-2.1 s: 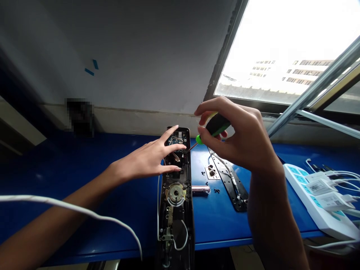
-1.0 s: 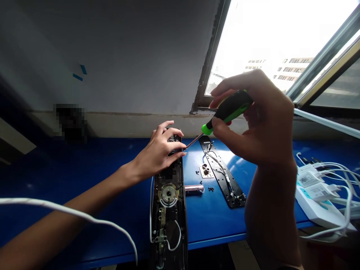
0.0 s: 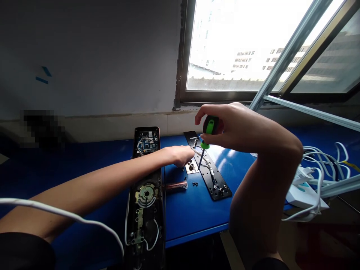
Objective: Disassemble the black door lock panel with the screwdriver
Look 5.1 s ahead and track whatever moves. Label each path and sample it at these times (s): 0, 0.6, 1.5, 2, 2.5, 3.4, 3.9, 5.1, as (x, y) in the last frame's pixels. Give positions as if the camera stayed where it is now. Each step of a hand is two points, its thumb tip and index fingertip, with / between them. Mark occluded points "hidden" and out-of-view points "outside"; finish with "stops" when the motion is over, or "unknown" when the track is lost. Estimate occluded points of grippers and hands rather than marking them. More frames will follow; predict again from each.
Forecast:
green and black screwdriver: (207, 136) (180, 135) (111, 134) (118, 139) (113, 143) (111, 146) (116, 144) (111, 141)
left hand: (178, 165)/(182, 167) (164, 153)/(172, 150) (122, 171)/(139, 164) (128, 172)/(137, 158) (131, 178)/(140, 163) (133, 177)/(138, 163) unknown
right hand: (204, 137)/(198, 129) (177, 142)/(168, 125) (117, 142)/(92, 119) (113, 142)/(103, 127) (121, 140)/(80, 128) (109, 146)/(87, 138) (114, 148)/(100, 143) (110, 148)/(86, 128)

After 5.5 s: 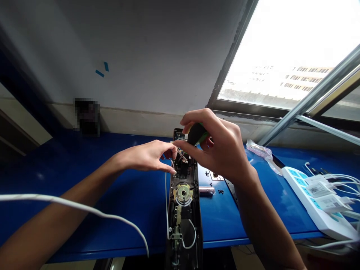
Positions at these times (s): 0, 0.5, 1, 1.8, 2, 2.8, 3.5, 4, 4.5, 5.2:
green and black screwdriver: (193, 137) (193, 140) (191, 139) (194, 136) (199, 134) (239, 149) (258, 151) (255, 150) (241, 147) (209, 158)
left hand: (177, 173)/(176, 162) (177, 173)/(175, 161) (177, 172)/(175, 161) (178, 171)/(176, 160) (177, 169)/(176, 154) (211, 166)/(210, 169) (207, 169)/(211, 172) (205, 168)/(210, 171) (214, 162)/(217, 166) (194, 162)/(197, 161)
right hand: (186, 142)/(180, 127) (192, 143)/(177, 126) (188, 144)/(176, 124) (190, 142)/(180, 123) (198, 142)/(188, 119) (234, 151)/(223, 137) (252, 152)/(241, 137) (249, 154)/(237, 138) (236, 151)/(230, 140) (209, 160)/(209, 157)

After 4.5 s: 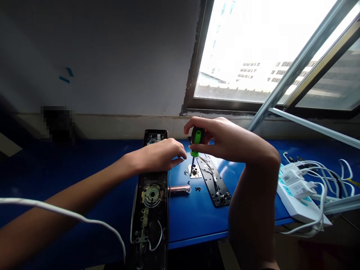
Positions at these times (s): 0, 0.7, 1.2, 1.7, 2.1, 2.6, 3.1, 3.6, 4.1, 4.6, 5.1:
green and black screwdriver: (196, 145) (179, 158) (175, 169) (177, 177) stops
black plastic bracket: (151, 173) (151, 173) (151, 173) (151, 173) (152, 171) (152, 170) (200, 176) (204, 198) stops
left hand: (182, 161)/(186, 165) (161, 163)/(165, 161) (159, 164)/(164, 163) (148, 158)/(154, 157) (147, 158)/(153, 157) (154, 156)/(158, 155) (189, 170)/(189, 172) (198, 186)/(196, 188) (198, 186)/(197, 188) (190, 187)/(189, 186) (191, 187)/(190, 189)
right hand: (193, 148)/(187, 138) (182, 160)/(182, 157) (174, 170)/(173, 163) (173, 152)/(176, 157) (158, 167)/(160, 174) (158, 170)/(162, 179) (204, 172)/(207, 180) (210, 192)/(214, 198) (208, 191)/(214, 198) (206, 184)/(205, 185) (207, 190)/(201, 187)

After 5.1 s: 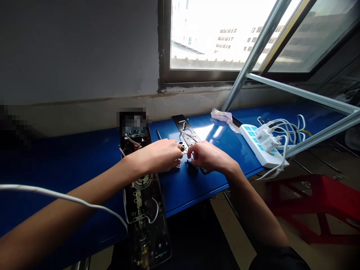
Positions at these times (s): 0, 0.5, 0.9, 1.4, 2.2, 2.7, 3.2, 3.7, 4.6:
green and black screwdriver: (160, 137) (160, 137) (160, 137) (160, 137) (160, 137) (160, 137) (160, 137) (160, 137) (163, 152)
small rectangular metal-rimmed plate: hidden hidden (137, 163) (137, 163) (139, 158) (158, 128) hidden hidden hidden
left hand: (179, 163)/(179, 165) (171, 156)/(174, 159) (126, 144)/(131, 145) (123, 143)/(132, 143) (124, 135)/(127, 141) (141, 135)/(146, 138) (166, 141)/(170, 144) (165, 143)/(167, 147) (135, 131)/(144, 131)
right hand: (195, 162)/(189, 161) (180, 157)/(177, 157) (147, 146)/(144, 148) (138, 148)/(141, 148) (141, 159)/(140, 157) (158, 132)/(160, 127) (167, 144)/(169, 141) (170, 147)/(170, 143) (159, 150)/(163, 145)

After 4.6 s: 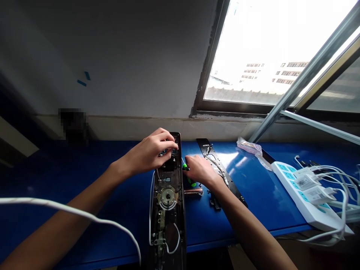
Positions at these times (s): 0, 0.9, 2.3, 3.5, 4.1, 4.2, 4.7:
green and black screwdriver: (188, 174) (196, 99) (182, 119) (180, 121) (181, 122) (181, 124) (186, 122)
left hand: (172, 150)/(179, 151) (176, 150)/(179, 141) (176, 163)/(179, 151) stops
right hand: (183, 170)/(187, 165) (195, 105)/(201, 87) (180, 119)/(179, 105) (179, 126)/(177, 122) (185, 131)/(173, 111) (181, 129)/(174, 113) (187, 128)/(181, 116)

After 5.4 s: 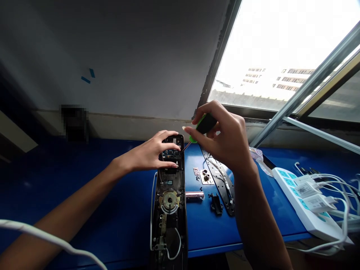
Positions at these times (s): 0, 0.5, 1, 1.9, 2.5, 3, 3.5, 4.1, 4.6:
green and black screwdriver: (201, 129) (197, 130) (204, 127) (234, 149) (233, 147) (207, 131) (179, 125) (183, 123) (185, 124)
left hand: (176, 168)/(182, 153) (178, 163)/(183, 154) (178, 156)/(181, 152) (197, 169)/(199, 174) (197, 170)/(199, 174) (175, 148)/(181, 144) (157, 152)/(162, 153) (160, 146)/(165, 150) (162, 149)/(165, 156)
right hand: (192, 132)/(195, 124) (194, 135)/(191, 121) (198, 129)/(195, 116) (230, 150)/(225, 141) (228, 148)/(225, 139) (203, 134)/(205, 107) (176, 130)/(174, 102) (177, 129)/(181, 102) (179, 128)/(183, 101)

